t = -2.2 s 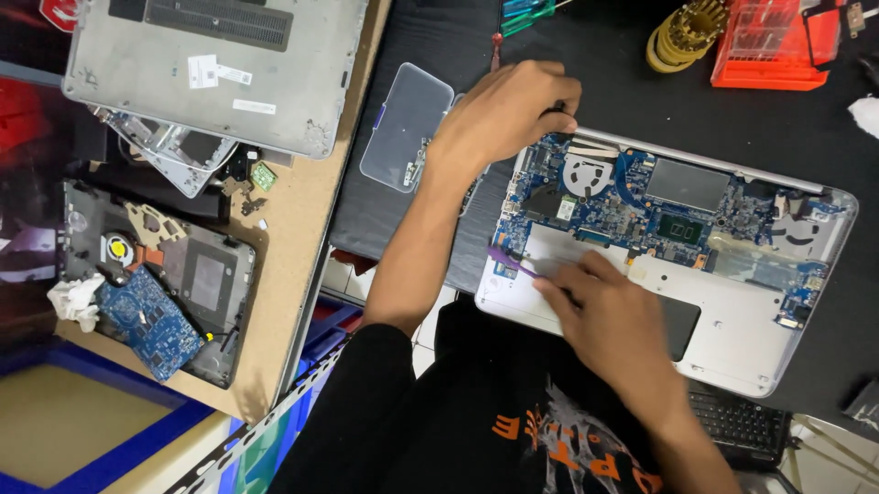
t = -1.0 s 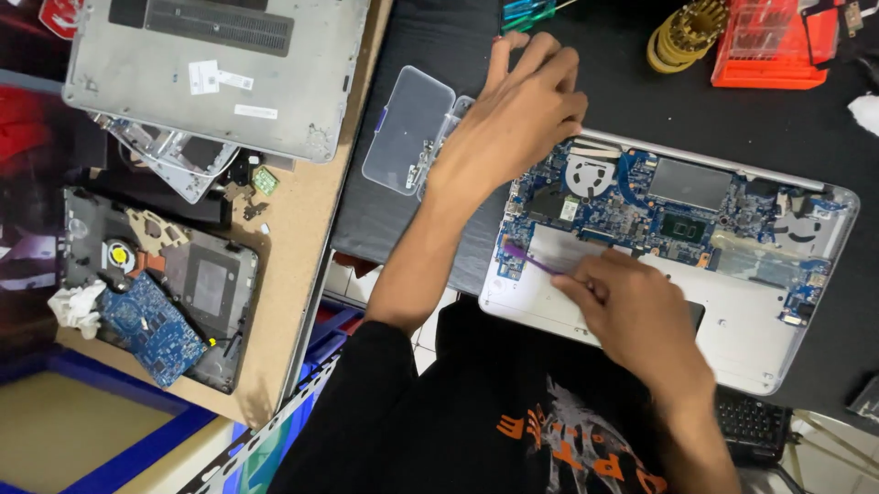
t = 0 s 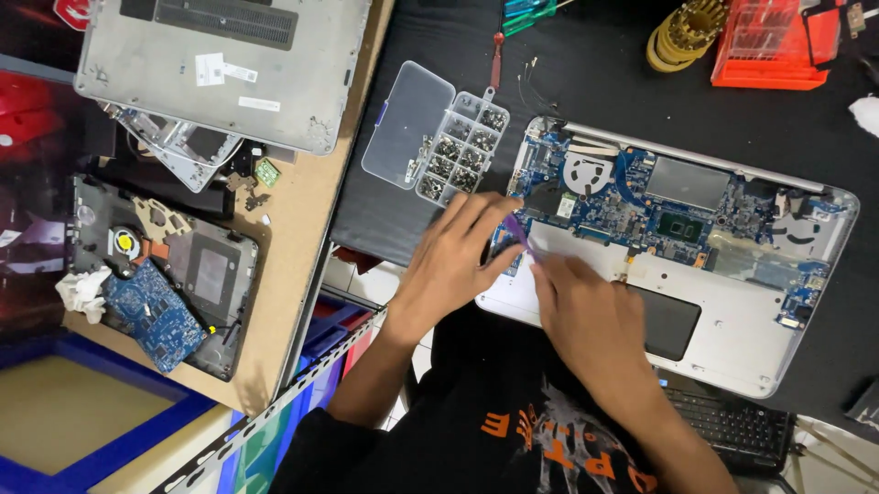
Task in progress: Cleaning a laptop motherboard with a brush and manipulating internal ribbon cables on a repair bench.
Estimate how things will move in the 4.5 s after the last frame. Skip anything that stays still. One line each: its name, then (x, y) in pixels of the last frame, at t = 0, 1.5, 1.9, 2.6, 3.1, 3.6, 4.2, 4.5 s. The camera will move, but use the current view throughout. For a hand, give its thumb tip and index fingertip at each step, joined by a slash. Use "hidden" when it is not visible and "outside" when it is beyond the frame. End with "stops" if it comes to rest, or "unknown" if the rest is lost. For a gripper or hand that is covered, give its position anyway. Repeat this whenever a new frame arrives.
purple toothbrush: (533, 255) (544, 224) (552, 219) (568, 200) (599, 253) (591, 227) (564, 212) (567, 218)
left hand: (518, 245)/(522, 202) (526, 246)/(514, 173) (530, 248)/(526, 208) (526, 248)/(534, 197) (546, 215)/(542, 189) (549, 230)/(540, 191) stops
right hand: (528, 267)/(545, 281) (543, 239)/(556, 255) (550, 236)/(558, 241) (562, 215)/(578, 231) (597, 264)/(608, 276) (588, 238)/(600, 256) (560, 220)/(570, 236) (566, 233)/(576, 244)

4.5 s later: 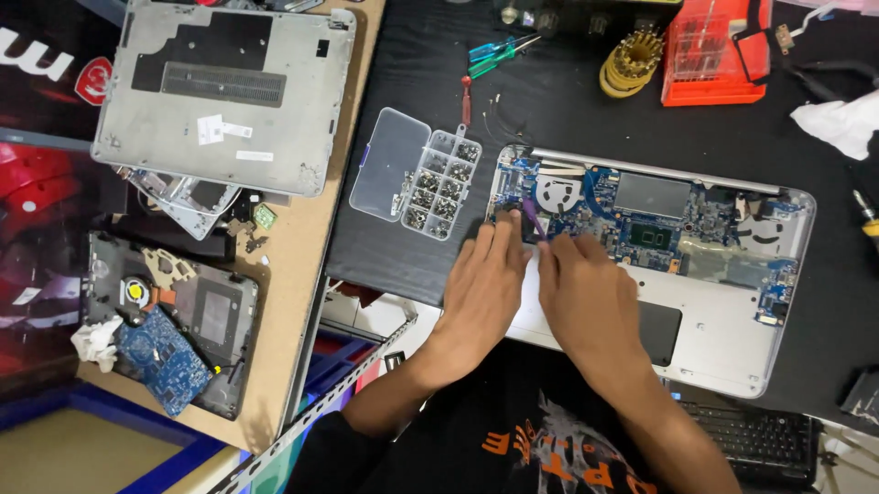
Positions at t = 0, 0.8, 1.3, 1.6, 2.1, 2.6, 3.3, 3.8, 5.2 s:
purple toothbrush: (543, 236) (567, 229) (568, 234) (566, 236) (571, 237) (571, 236) (573, 239) (575, 238) (600, 241)
left hand: (528, 252)/(517, 212) (516, 219)/(511, 201) (512, 206)/(512, 207) (512, 204)/(510, 207) (517, 204)/(512, 200) (526, 202)/(518, 209) (510, 207)/(513, 210) (537, 201)/(529, 202) (512, 208)/(523, 202)
right hand: (542, 249)/(555, 260) (563, 234)/(576, 242) (565, 242)/(578, 249) (564, 244)/(577, 247) (566, 244)/(579, 245) (569, 247)/(579, 247) (569, 247)/(580, 245) (568, 248)/(579, 247) (594, 244)/(606, 238)

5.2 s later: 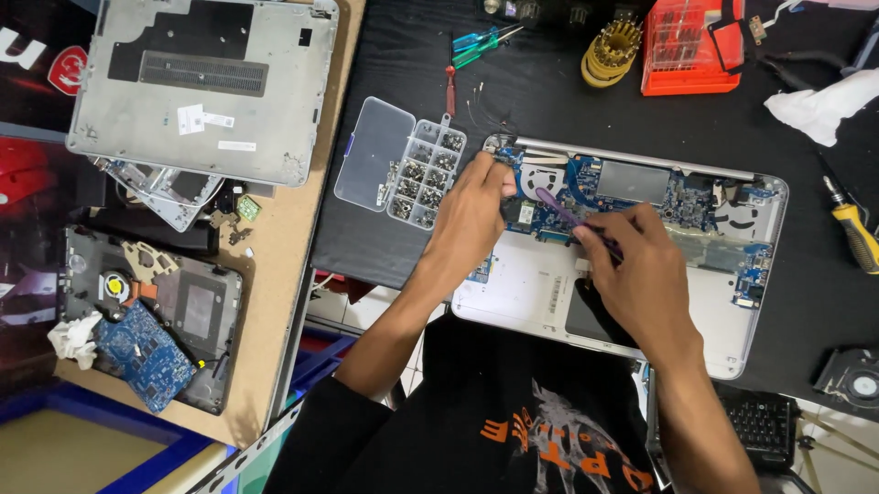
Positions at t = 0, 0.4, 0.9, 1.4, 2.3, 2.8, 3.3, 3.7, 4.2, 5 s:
purple toothbrush: (582, 228) (583, 225) (586, 223) (585, 224) (531, 227) (533, 230) (531, 236) (532, 244) (528, 246) (540, 257)
left hand: (497, 198)/(507, 191) (514, 188)/(519, 187) (511, 193)/(515, 204) (515, 195)/(514, 203) (497, 205)/(510, 201) (508, 199)/(508, 197) (504, 186)/(504, 187) (504, 208)/(505, 190) (490, 199)/(502, 179) (498, 187)/(506, 178)
right hand: (576, 231)/(588, 225) (577, 229)/(587, 225) (581, 228)/(591, 226) (584, 228)/(592, 228) (545, 232)/(526, 206) (544, 234)/(525, 208) (547, 236)/(525, 209) (542, 240)/(530, 221) (535, 236)/(524, 221) (549, 250)/(520, 217)

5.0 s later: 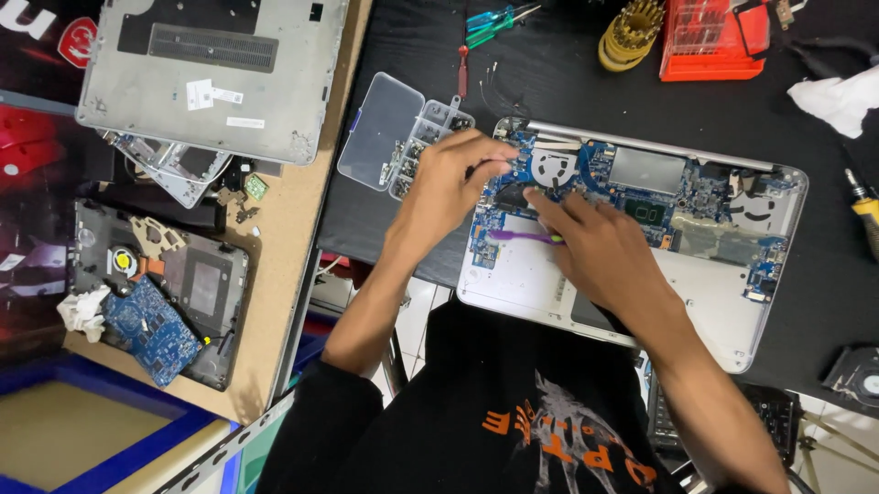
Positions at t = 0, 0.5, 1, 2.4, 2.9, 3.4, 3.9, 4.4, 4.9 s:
purple toothbrush: (549, 239) (576, 251) (578, 251) (531, 235) (532, 240) (541, 225) (526, 202) (511, 190) (511, 190)
left hand: (509, 164)/(518, 155) (584, 96)/(590, 76) (579, 88)/(558, 93) (513, 183)/(504, 182) (510, 182)/(503, 179) (483, 192)/(488, 184) (472, 241)/(489, 209) (476, 229)/(493, 197) (483, 239)/(492, 197)
right hand: (558, 232)/(530, 197) (604, 250)/(562, 207) (600, 252)/(564, 209) (547, 230)/(524, 189) (547, 236)/(525, 191) (536, 213)/(528, 197) (509, 201)/(511, 194) (500, 193)/(512, 185) (506, 190)/(507, 186)

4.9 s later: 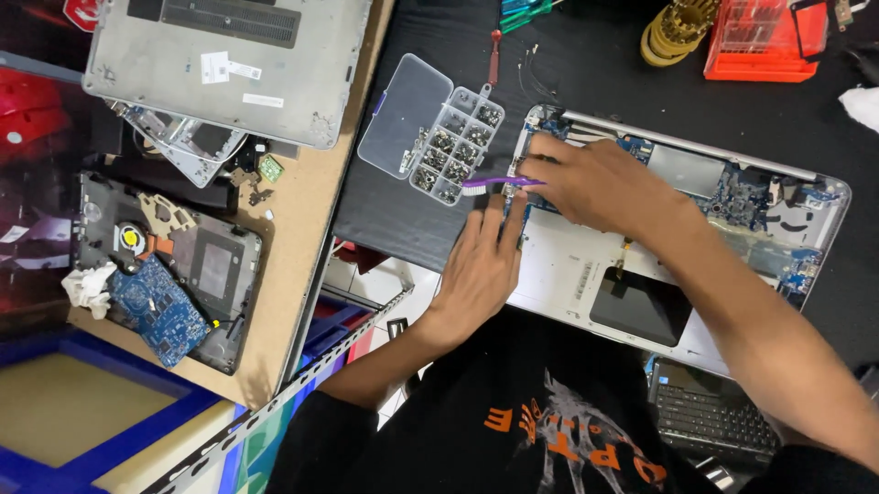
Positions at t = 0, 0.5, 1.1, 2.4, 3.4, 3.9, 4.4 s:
purple toothbrush: (526, 182) (522, 183) (520, 188) (695, 172) (725, 121) stops
black tweezers: hidden hidden hidden outside outside (865, 170) outside
left hand: (510, 236)/(524, 195) (513, 230)/(526, 193) (513, 229)/(526, 192) (723, 166)/(718, 164) (778, 150)/(792, 136) (702, 169)/(719, 157) (566, 149)/(582, 141)
right hand: (537, 187)/(537, 183) (529, 185)/(534, 173) (533, 188)/(535, 177) outside outside (866, 194)/outside (864, 193)/(865, 195)

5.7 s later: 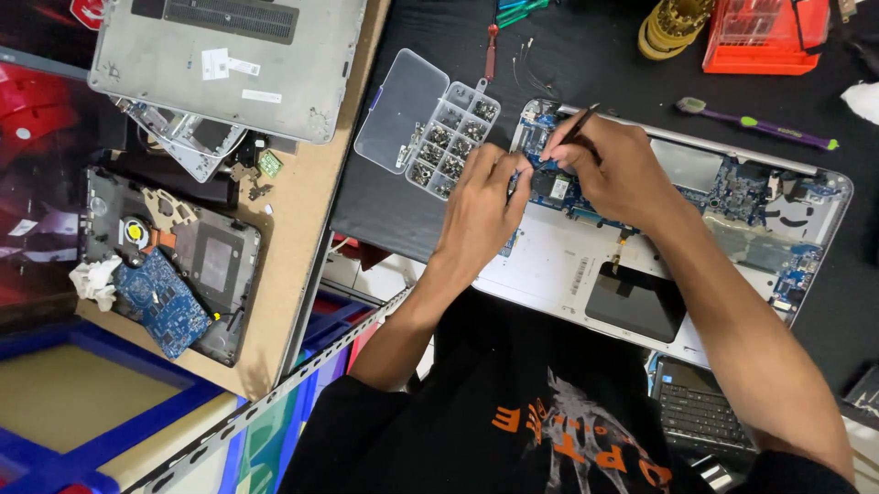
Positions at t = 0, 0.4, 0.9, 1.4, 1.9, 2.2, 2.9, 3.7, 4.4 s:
black tweezers: (571, 130) (566, 135) (574, 138) (581, 141) (570, 147) (566, 152) (568, 157) stops
right hand: (551, 144)/(551, 146) (544, 144)/(549, 144) (544, 178)/(552, 181) (559, 149)/(564, 148) (549, 154)/(549, 149) (548, 161)/(552, 162) stops

